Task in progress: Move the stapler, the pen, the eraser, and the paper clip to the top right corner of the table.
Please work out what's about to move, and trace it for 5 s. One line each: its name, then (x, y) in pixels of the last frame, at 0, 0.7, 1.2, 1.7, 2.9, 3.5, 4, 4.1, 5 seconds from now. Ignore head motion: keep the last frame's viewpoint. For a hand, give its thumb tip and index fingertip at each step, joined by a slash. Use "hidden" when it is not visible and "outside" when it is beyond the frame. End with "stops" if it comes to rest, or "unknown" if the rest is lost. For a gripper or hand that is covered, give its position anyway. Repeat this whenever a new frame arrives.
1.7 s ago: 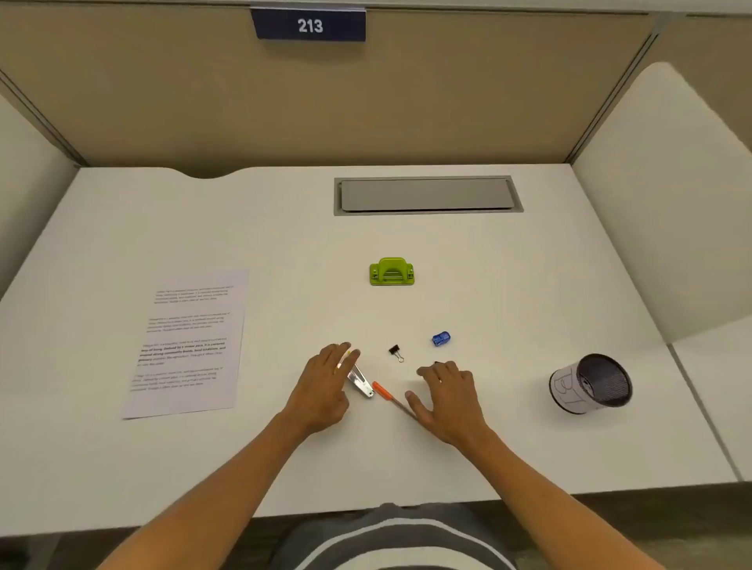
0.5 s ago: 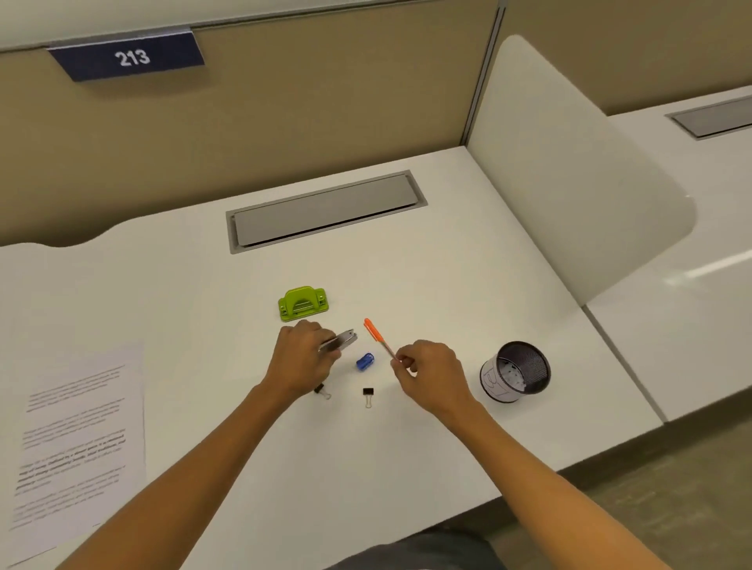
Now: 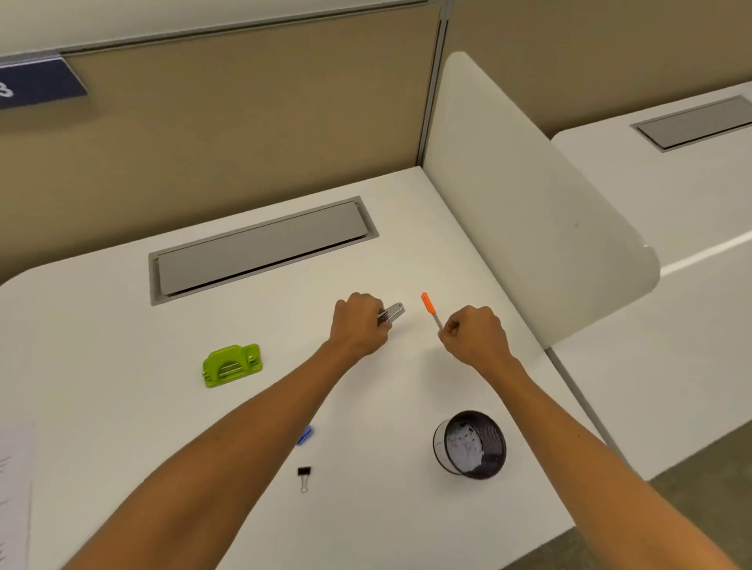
silver stapler with yellow-green tips: (390, 313) (427, 280) (418, 284) stops
pen with orange cap: (438, 321) (463, 333) (461, 330) (465, 348) (465, 348) (465, 348) (460, 336) (459, 337) (455, 348)
small blue eraser: (305, 435) (305, 435) (305, 435) (305, 435) (436, 312) (440, 298) stops
black binder clip: hidden hidden hidden hidden (382, 343) (420, 309) stops
black binder clip: (304, 475) (304, 475) (304, 475) (304, 475) (304, 475) (304, 475) (304, 475) (304, 475) (307, 453)
left hand: (384, 317)/(377, 320) (421, 279)/(414, 277) (393, 302)/(384, 276) (279, 452)/(268, 426) (379, 343)/(372, 343) (422, 311)/(407, 297) (296, 426)/(271, 428) (300, 449)/(269, 455) (270, 495)/(241, 451)
right hand: (443, 333)/(448, 338) (467, 347)/(471, 352) (452, 338)/(460, 330) (332, 414)/(313, 391) (434, 315)/(441, 308) (442, 302)/(453, 292) (448, 333)/(457, 327) (416, 341)/(423, 334) (301, 465)/(304, 454)

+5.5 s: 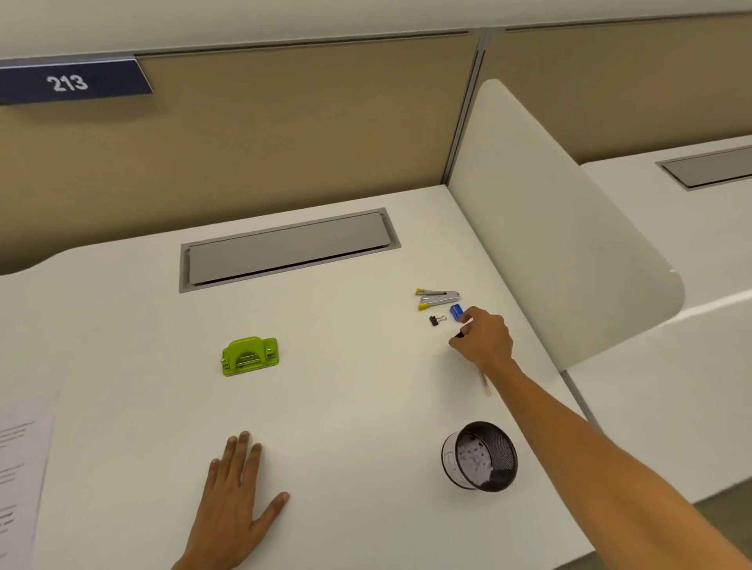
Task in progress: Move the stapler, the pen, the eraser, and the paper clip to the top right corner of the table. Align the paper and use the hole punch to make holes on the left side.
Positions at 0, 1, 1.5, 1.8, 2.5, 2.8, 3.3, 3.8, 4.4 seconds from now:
printed white paper: (19, 476) (19, 476) (19, 476) outside outside outside (13, 481) (120, 459) (212, 451)
left hand: (284, 493)/(256, 455) (82, 541)/(56, 514) outside outside outside outside outside (24, 494)/(47, 479) (139, 451)/(157, 444)
right hand: (456, 343)/(460, 325) (167, 454)/(177, 420) (2, 531)/(36, 480) outside/(30, 483) outside/(5, 501) outside (8, 511)/(14, 487) (120, 488)/(121, 465) (206, 469)/(212, 454)

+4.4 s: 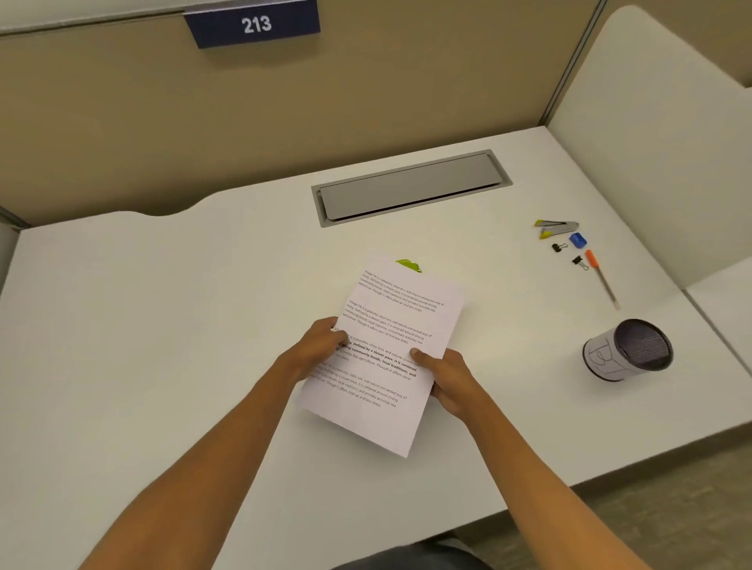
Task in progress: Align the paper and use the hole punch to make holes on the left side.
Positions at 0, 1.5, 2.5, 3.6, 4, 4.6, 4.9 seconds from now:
printed white paper: (383, 353) (413, 332) (409, 326) (411, 322) (412, 318) (401, 322) (400, 322)
green hole punch: (409, 266) (396, 277) stops
left hand: (344, 342)/(350, 340) (407, 271)/(400, 262) stops
right hand: (410, 353)/(407, 344) (423, 348)/(428, 345) (420, 344)/(425, 345) (424, 340)/(430, 341) (422, 336)/(428, 337) (408, 337)/(414, 339) (405, 337)/(413, 338)

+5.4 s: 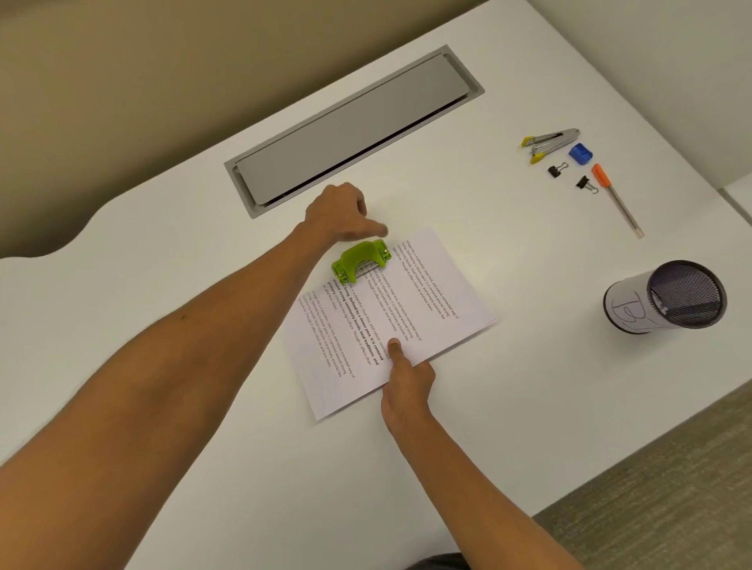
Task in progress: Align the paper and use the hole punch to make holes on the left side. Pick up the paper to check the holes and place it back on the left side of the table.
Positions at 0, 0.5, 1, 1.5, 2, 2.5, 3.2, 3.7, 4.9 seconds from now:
printed white paper: (378, 321) (378, 320) (379, 320) (380, 319) (381, 319) (382, 321) (393, 343) (388, 372) (333, 417)
left hand: (385, 231)/(362, 217) (391, 221)/(373, 204) (388, 219)/(370, 201) (386, 218)/(373, 198) (388, 220)/(373, 198) (394, 217)/(372, 205) (382, 203)/(360, 197) (298, 329)/(290, 330) (258, 440)/(256, 427)
right hand: (386, 342)/(396, 337) (385, 342)/(395, 339) (383, 342)/(393, 342) (385, 343)/(391, 341) (384, 342)/(387, 345) (389, 343)/(391, 347) (402, 365)/(404, 366) (409, 392)/(410, 389) (430, 351)/(435, 327)

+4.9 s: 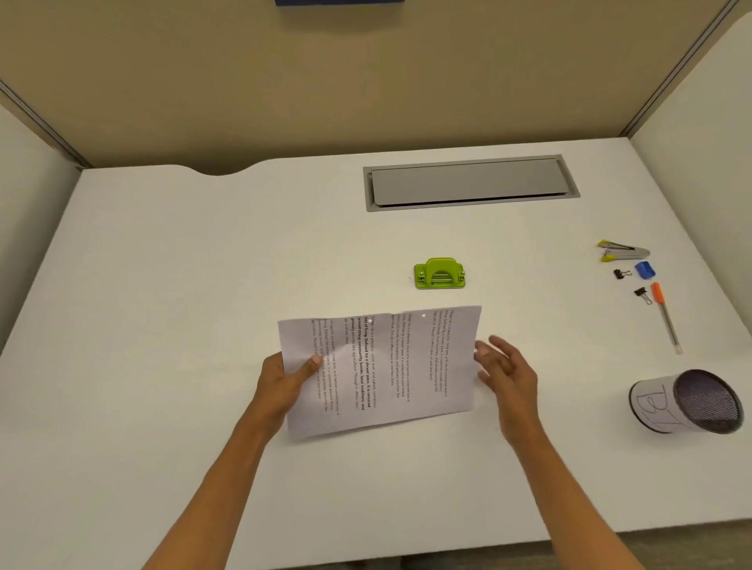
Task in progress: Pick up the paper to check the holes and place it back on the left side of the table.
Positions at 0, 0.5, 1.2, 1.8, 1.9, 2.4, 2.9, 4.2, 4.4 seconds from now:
printed white paper: (381, 369) (381, 334) (392, 311) (391, 310) (390, 308) (384, 316) (376, 364) (264, 363) (244, 375)
left hand: (320, 358)/(320, 349) (313, 340)/(314, 333) (331, 327)/(328, 317) (329, 324)/(328, 315) (330, 327)/(329, 317) (311, 308)/(311, 298) (302, 351)/(301, 342) (203, 360)/(220, 342) (187, 378)/(201, 352)
right hand: (480, 350)/(488, 338) (475, 326)/(469, 318) (475, 317)/(468, 304) (475, 313)/(464, 300) (470, 314)/(462, 299) (470, 293)/(464, 285) (454, 314)/(442, 313) (303, 346)/(294, 332) (280, 351)/(275, 337)

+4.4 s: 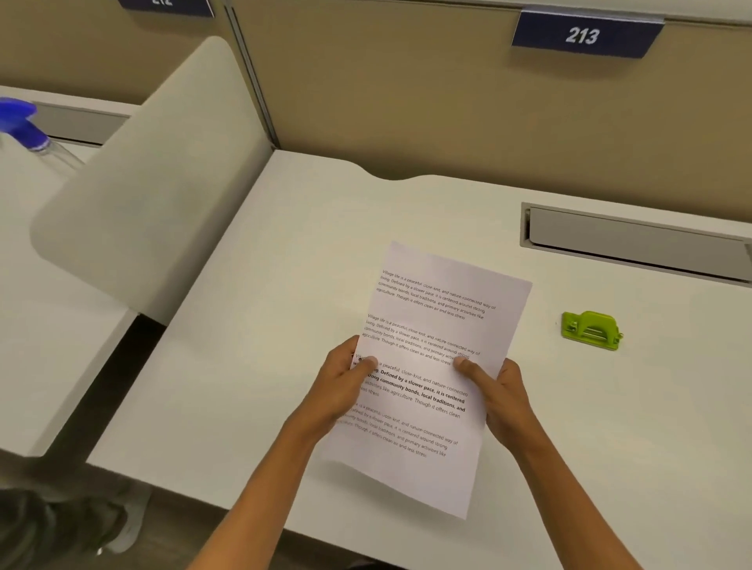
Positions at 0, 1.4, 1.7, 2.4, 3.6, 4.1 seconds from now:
printed white paper: (421, 373) (391, 389) (361, 357) (340, 331) stops
left hand: (371, 359)/(388, 340) (343, 375)/(353, 364) (316, 340)/(322, 337) (302, 319)/(293, 312) (280, 306)/(284, 311) (291, 294)/(295, 303)
right hand: (458, 361)/(453, 347) (448, 381)/(440, 378) (410, 346)/(407, 344) (380, 323)/(380, 322) (369, 328)/(391, 331) (387, 344)/(405, 340)

